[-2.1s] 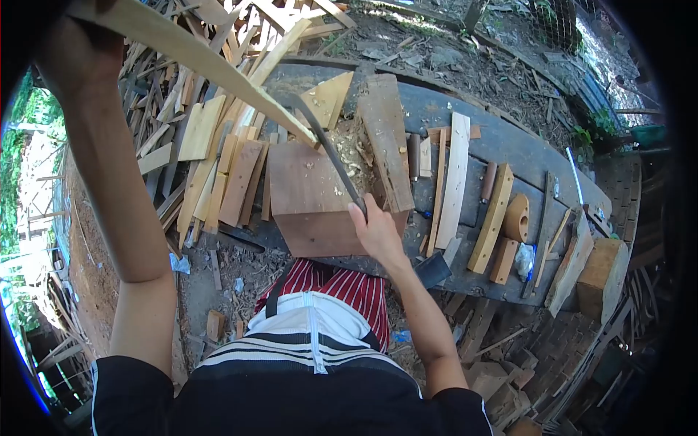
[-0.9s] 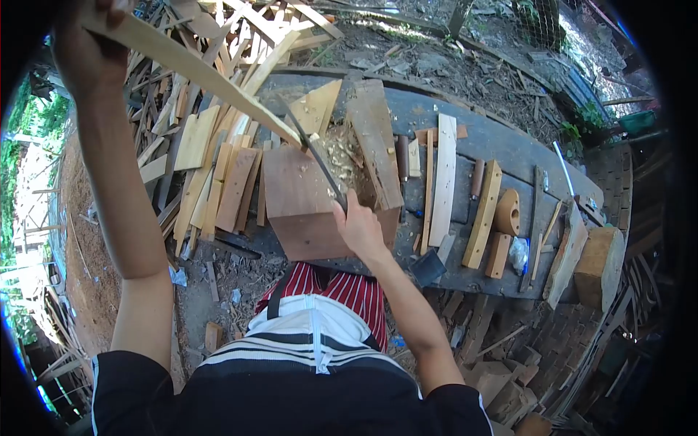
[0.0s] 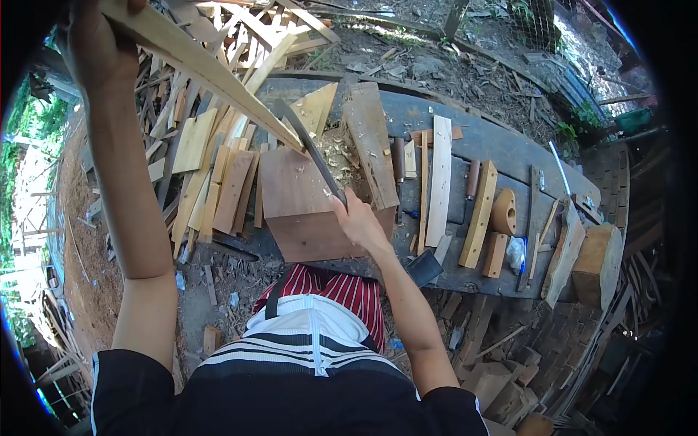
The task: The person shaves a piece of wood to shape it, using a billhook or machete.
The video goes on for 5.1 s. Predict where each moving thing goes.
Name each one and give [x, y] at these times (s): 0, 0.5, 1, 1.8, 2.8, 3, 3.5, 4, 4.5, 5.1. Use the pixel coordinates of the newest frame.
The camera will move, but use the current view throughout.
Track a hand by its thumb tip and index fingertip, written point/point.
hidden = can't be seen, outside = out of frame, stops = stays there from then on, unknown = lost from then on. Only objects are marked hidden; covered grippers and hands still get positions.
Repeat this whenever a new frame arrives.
long curved pale wood piece: [205, 70] [204, 74] [185, 77] [167, 93] [164, 95] [171, 97] [170, 100] [163, 106] [132, 152] [130, 159]
billhook with dark curved blade: [322, 166] [328, 87] [317, 163] [314, 163] [316, 158] [303, 110] [325, 169] [307, 159] [320, 168] [275, 116]
right hand: [335, 198]/[346, 199] [327, 164]/[343, 162] [333, 194]/[342, 200] [334, 199]/[346, 194] [336, 184]/[336, 206] [329, 157]/[333, 169] [345, 196]/[352, 208] [330, 194]/[344, 191] [336, 199]/[347, 204] [302, 186]/[312, 180]

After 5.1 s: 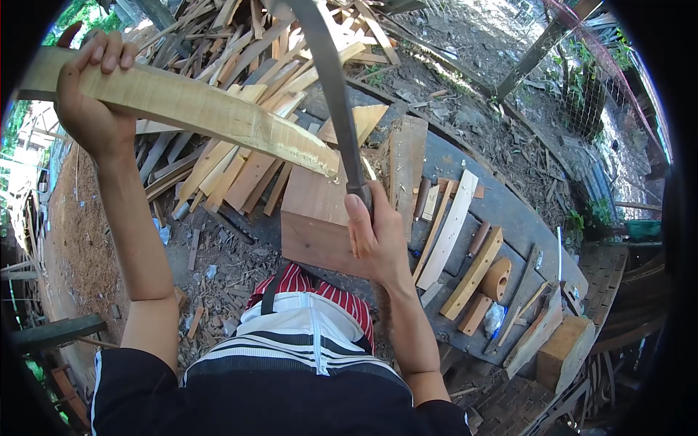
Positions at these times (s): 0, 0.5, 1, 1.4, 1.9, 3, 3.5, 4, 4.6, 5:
long curved pale wood piece: [194, 107] [192, 100] [189, 122] [221, 112] [213, 105] [184, 109] [191, 84] [197, 96] [211, 93] [197, 74]
billhook with dark curved blade: [345, 125] [343, 173] [344, 172] [357, 132] [344, 180] [346, 187] [336, 104] [315, 163] [319, 157] [315, 156]
left hand: [88, 56]/[94, 27] [107, 37]/[96, 16] [77, 84]/[86, 69] [102, 38]/[117, 30] [118, 21]/[111, 4] [97, 49]/[79, 28] [116, 3]/[99, 9] [123, 44]/[98, 42] [134, 38]/[115, 31] outside/[115, 2]
right hand: [349, 201]/[355, 197] [354, 209]/[358, 218] [362, 211]/[372, 209] [369, 195]/[368, 204] [354, 216]/[360, 219] [353, 220]/[355, 227] [343, 189]/[348, 185] [330, 218]/[335, 219] [331, 215]/[344, 214] [334, 219]/[339, 217]

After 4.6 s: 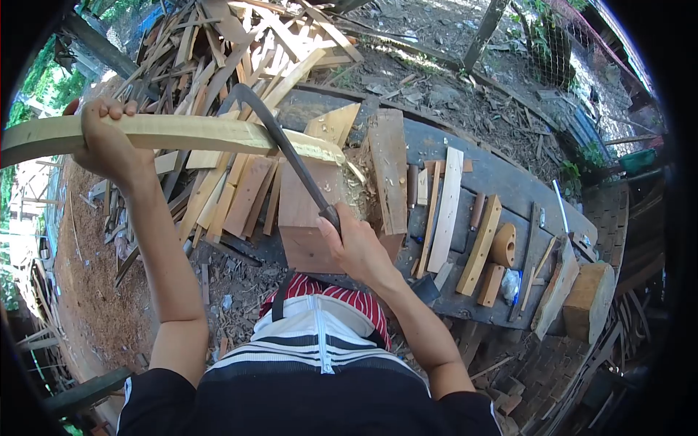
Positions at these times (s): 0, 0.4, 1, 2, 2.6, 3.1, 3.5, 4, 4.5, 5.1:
long curved pale wood piece: [185, 133] [169, 119] [190, 123] [206, 116] [189, 119] [202, 106] [190, 116] [196, 115] [212, 106] [219, 84]
billhook with dark curved blade: [300, 169] [296, 169] [328, 179] [421, 93] [322, 177] [300, 109] [290, 105] [319, 149] [328, 164] [333, 96]
left hand: [103, 98]/[85, 95] [80, 54]/[78, 69] [106, 49]/[84, 56] [122, 60]/[93, 66] [67, 52]/[74, 69] [99, 20]/[91, 39] [107, 63]/[84, 65] [103, 67]/[84, 67] [117, 49]/[105, 54] outside
right hand: [324, 220]/[336, 217] [327, 223]/[332, 221] [346, 227]/[353, 224] [365, 182]/[384, 164] [348, 224]/[358, 225] [335, 203]/[346, 193] [327, 185]/[338, 181] [343, 201]/[353, 200] [347, 205]/[356, 206] [357, 178]/[363, 185]

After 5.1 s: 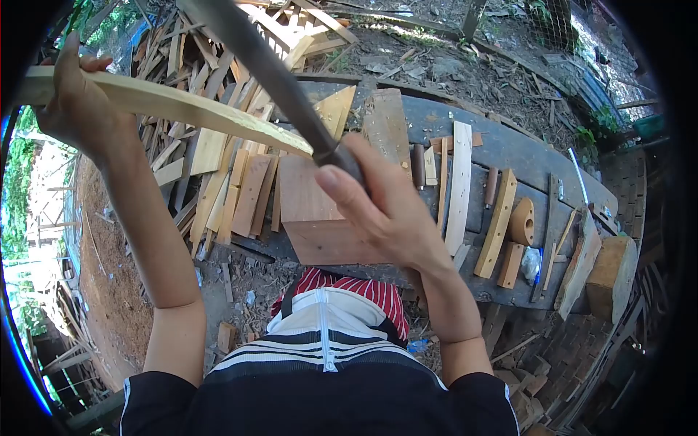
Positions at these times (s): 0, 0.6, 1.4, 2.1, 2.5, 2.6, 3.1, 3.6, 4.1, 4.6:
billhook with dark curved blade: [286, 93] [297, 99] [334, 82] [320, 159] [324, 66] [299, 116] [317, 75] [295, 89] [316, 146] [293, 114]
left hand: [80, 44]/[67, 57] [82, 58]/[67, 66] [71, 66]/[63, 71] unknown
right hand: [322, 180]/[338, 183] [332, 176]/[348, 178] [338, 161]/[354, 158] [343, 200]/[353, 204] [329, 156]/[346, 147] [331, 186]/[346, 183] [325, 161]/[337, 157] [324, 167]/[340, 167] [342, 189]/[356, 186] [323, 172]/[333, 181]

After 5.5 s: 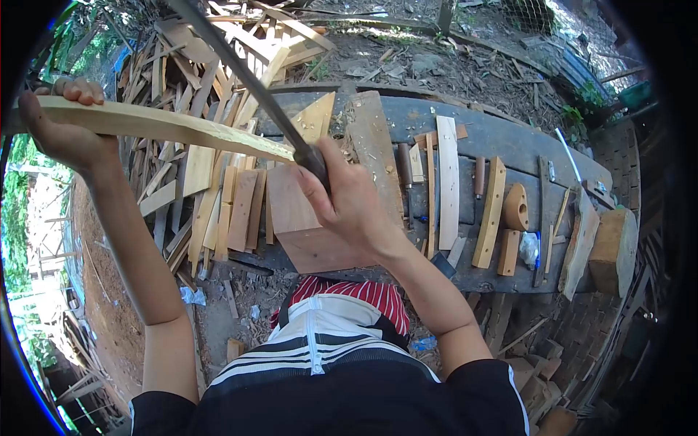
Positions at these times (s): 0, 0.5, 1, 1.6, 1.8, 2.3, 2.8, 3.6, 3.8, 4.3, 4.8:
long curved pale wood piece: [169, 126] [173, 121] [160, 134] [169, 115] [164, 119] [176, 105] [168, 103] [172, 105] [184, 104] [173, 104] [134, 121]
billhook with dark curved blade: [267, 104] [269, 83] [297, 157] [276, 112] [297, 158] [271, 85] [304, 154] [313, 157] [283, 101] [307, 153] [300, 175]
right hand: [303, 178]/[318, 172] [301, 158]/[319, 161] [322, 193]/[333, 191] [311, 182]/[327, 176] [323, 192]/[337, 187] [284, 155]/[302, 144] [326, 186]/[333, 201] [330, 184]/[337, 201] [311, 156]/[319, 168] [329, 189]/[344, 187] [328, 199]/[329, 222]

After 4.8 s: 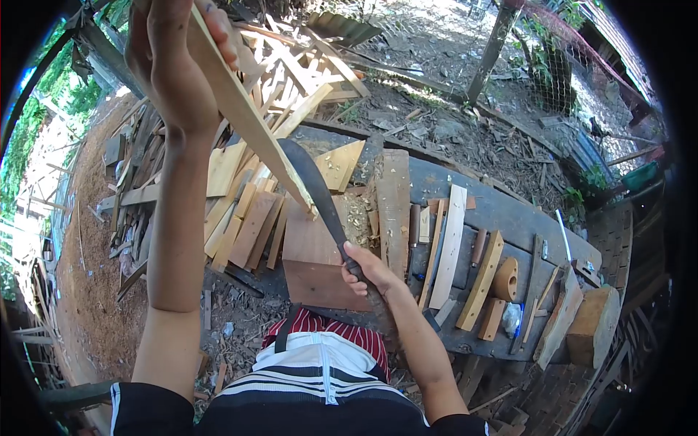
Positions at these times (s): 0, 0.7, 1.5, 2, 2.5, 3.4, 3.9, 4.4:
long curved pale wood piece: [240, 114] [235, 126] [230, 123] [215, 132] [214, 140] [192, 151] [203, 150] [196, 163]
billhook with dark curved blade: [328, 213] [317, 197] [324, 179] [310, 209] [311, 186] [312, 218] [317, 223] [292, 163]
left hand: outside outside [136, 5]/[151, 9] [112, 32]/[131, 39] [105, 38]/[124, 42] [81, 73]/[109, 64] [70, 117]/[94, 68] [62, 105]/[97, 80]
right hand: [349, 240]/[344, 261] [334, 231]/[336, 241] [339, 226]/[346, 232] [330, 249]/[339, 245] [329, 229]/[333, 241] [329, 245]/[328, 264] [328, 252]/[341, 247] [310, 231]/[321, 225]

